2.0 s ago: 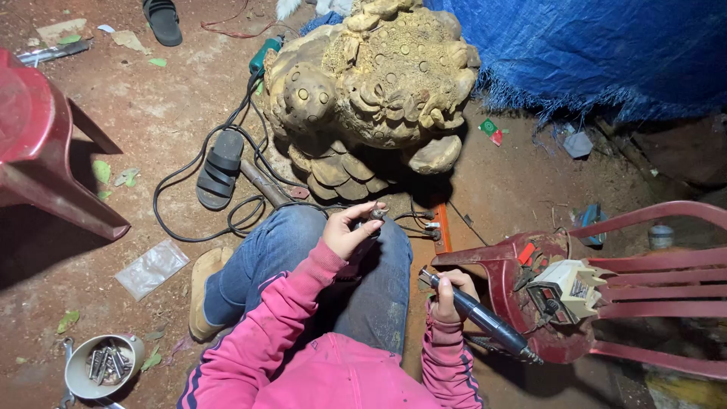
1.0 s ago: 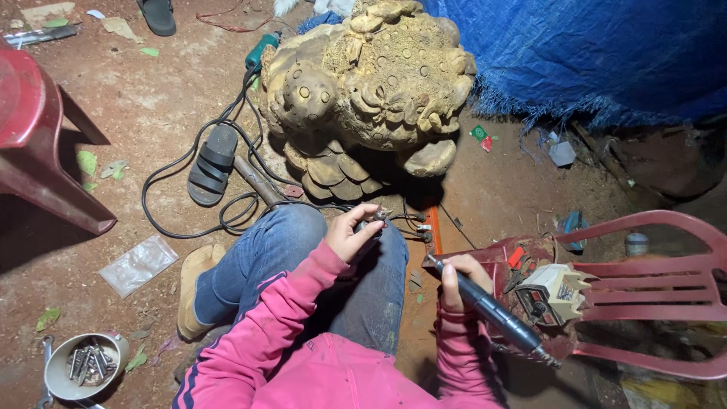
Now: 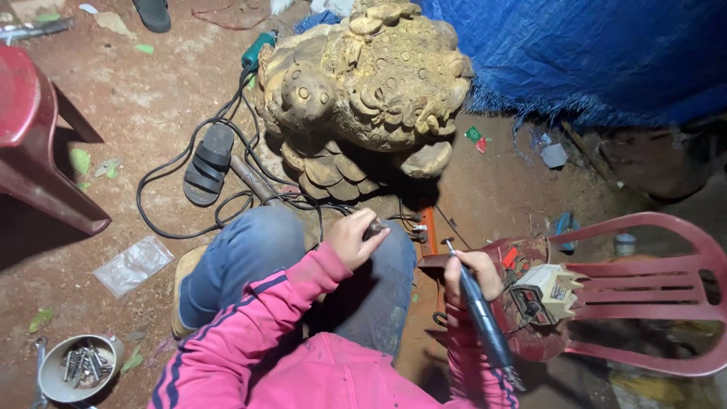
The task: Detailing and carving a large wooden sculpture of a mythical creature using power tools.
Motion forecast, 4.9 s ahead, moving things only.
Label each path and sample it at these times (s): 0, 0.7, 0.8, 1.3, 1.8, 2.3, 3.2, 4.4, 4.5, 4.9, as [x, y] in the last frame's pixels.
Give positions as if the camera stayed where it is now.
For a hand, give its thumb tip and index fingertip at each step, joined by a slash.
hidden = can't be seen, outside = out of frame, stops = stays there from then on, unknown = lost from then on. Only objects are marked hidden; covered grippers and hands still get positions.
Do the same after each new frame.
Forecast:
black rotary carving handpiece: [483, 318] [511, 333] [493, 307] [435, 284] [420, 272] [409, 283] [403, 285] [389, 284] [387, 283] [383, 282]
green and black die grinder: [370, 229] [329, 266] [327, 262] [327, 252] stops
small disc-tipped bit: [448, 242] [431, 320] [419, 318] [381, 301] hidden hidden hidden hidden hidden hidden
left hand: [387, 231]/[377, 228] [384, 304]/[372, 306] [380, 312]/[366, 313] [335, 312]/[350, 291] [356, 304]/[362, 308] [350, 313]/[351, 320] stops
right hand: [442, 262]/[448, 254] [450, 318]/[449, 318] [432, 309]/[429, 313] [379, 293]/[396, 303] [378, 298]/[393, 304] [370, 311]/[384, 313] [368, 310]/[382, 313] [364, 313]/[381, 315] stops

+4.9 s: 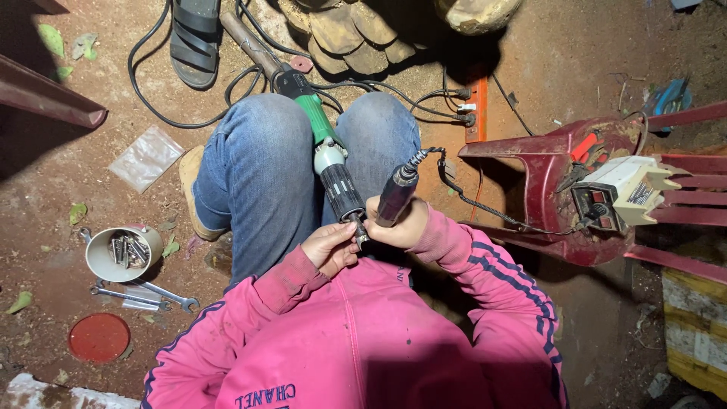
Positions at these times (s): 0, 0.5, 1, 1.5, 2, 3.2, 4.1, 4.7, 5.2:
black rotary carving handpiece: [395, 197] [412, 197] [396, 195] [395, 194] [419, 199] [406, 198] [419, 192] [430, 196] [408, 202]

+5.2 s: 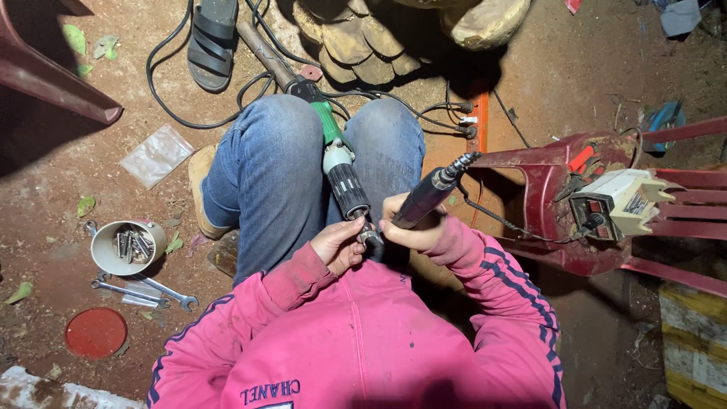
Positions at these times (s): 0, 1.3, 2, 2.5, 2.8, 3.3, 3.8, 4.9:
black rotary carving handpiece: [424, 198] [419, 189] [414, 191] [413, 188] [414, 194] [405, 202] [405, 201] [414, 189]

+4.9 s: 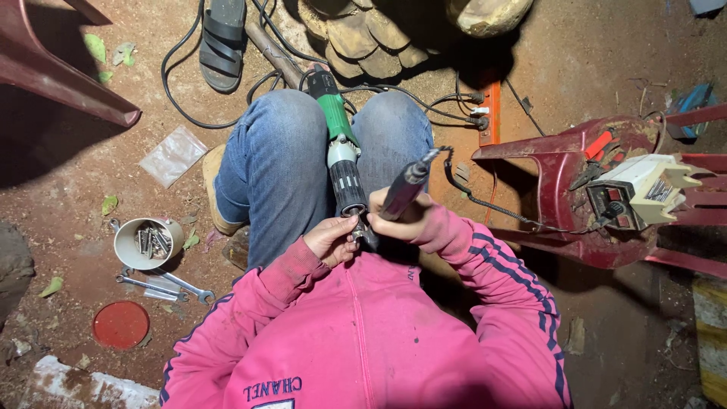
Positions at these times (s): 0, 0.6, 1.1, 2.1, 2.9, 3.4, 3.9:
black rotary carving handpiece: [404, 191] [408, 190] [450, 189] [482, 167] [505, 185] [499, 172] [483, 171]
green and black die grinder: [342, 153] [340, 154] [340, 156] [340, 150] [364, 151] [349, 170] [349, 170]
small disc-tipped bit: hidden hidden [395, 232] [406, 203] [436, 197] [445, 175] [449, 177]
left hand: [355, 216]/[356, 228] [354, 215]/[356, 226] [355, 217]/[362, 227] [365, 206]/[371, 186] [362, 157]/[360, 116] unknown
right hand: [373, 220]/[384, 227] [374, 220]/[386, 227] [393, 221]/[405, 230] [419, 182]/[422, 193] [463, 184]/[456, 185] [472, 164]/[467, 168] [470, 160]/[464, 161]

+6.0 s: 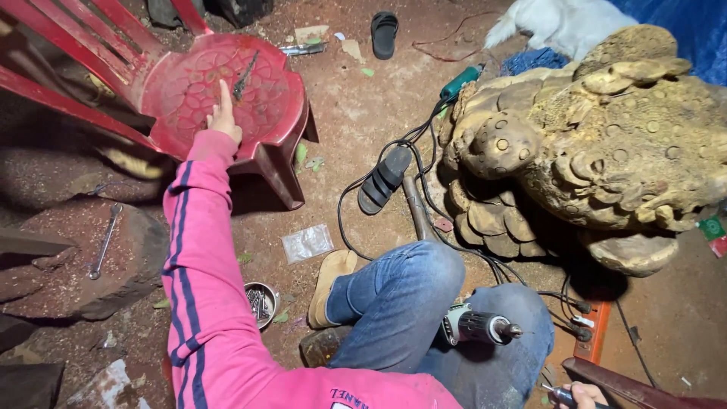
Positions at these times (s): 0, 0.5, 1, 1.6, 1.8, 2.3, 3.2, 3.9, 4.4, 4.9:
black rotary carving handpiece: hidden [584, 400] [591, 403] [591, 393] outside outside [542, 388] [540, 373] [536, 360] [536, 358]
thin metal carving bit: hidden [234, 130] [223, 123] hidden hidden hidden hidden [545, 395] [554, 383] [558, 387]
small disc-tipped bit: hidden [553, 386] [549, 384] hidden hidden hidden [579, 378] [571, 352] [554, 324] [567, 323]
left hand: [232, 130]/[222, 84] [232, 130]/[227, 128] [218, 132]/[213, 132] [483, 373]/[528, 370] [545, 408]/[588, 406] outside/[546, 401] outside/[523, 401] [541, 402]/[534, 398] [547, 383]/[539, 391] [545, 384]/[530, 387]

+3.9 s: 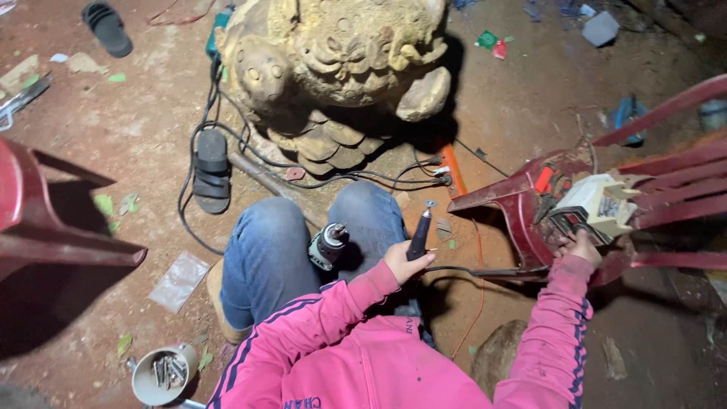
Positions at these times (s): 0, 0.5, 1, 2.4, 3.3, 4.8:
black rotary carving handpiece: [419, 237] [405, 232] [404, 231] [403, 257] [403, 277] [394, 261]
thin metal carving bit: [431, 251] [426, 239] [429, 239] [422, 278] hidden [410, 268]
small disc-tipped bit: [429, 206] [401, 194] [407, 187] [416, 220] [416, 256] hidden
left hand: [429, 258]/[426, 258] [420, 243]/[420, 253] [419, 245]/[412, 255] [414, 280]/[399, 288] [421, 290]/[411, 282] [412, 282]/[402, 285]
right hand: [584, 230]/[575, 230] [585, 224]/[572, 217] [522, 236]/[499, 212] [404, 251]/[403, 229] [388, 275]/[388, 290] [419, 261]/[416, 257]

